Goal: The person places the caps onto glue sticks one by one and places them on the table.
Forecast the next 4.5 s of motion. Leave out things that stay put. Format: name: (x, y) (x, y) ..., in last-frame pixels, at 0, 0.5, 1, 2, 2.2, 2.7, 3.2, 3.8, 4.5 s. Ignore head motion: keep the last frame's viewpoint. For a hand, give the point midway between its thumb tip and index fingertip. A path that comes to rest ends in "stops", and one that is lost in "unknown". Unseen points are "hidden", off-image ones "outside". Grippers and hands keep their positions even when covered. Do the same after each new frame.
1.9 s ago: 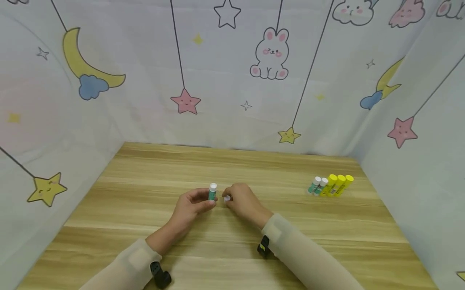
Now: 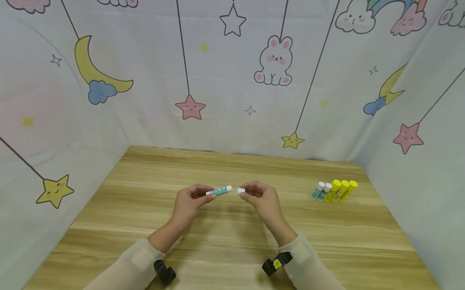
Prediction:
teal and white glue stick: (219, 192) (220, 194) (221, 194) (224, 196) (225, 196) (226, 196) (228, 196) (230, 197) (234, 197)
left hand: (211, 191) (212, 190) (212, 190) (215, 192) (216, 192) (218, 192) (219, 193) (221, 195) (226, 195)

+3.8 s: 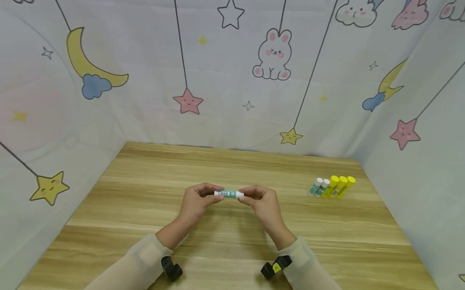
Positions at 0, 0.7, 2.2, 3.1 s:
teal and white glue stick: (227, 194) (232, 193) (289, 189) (307, 189)
small white glue stick cap: (240, 195) (245, 194) (295, 182) hidden
right hand: (235, 193) (240, 192) (288, 180) (306, 178)

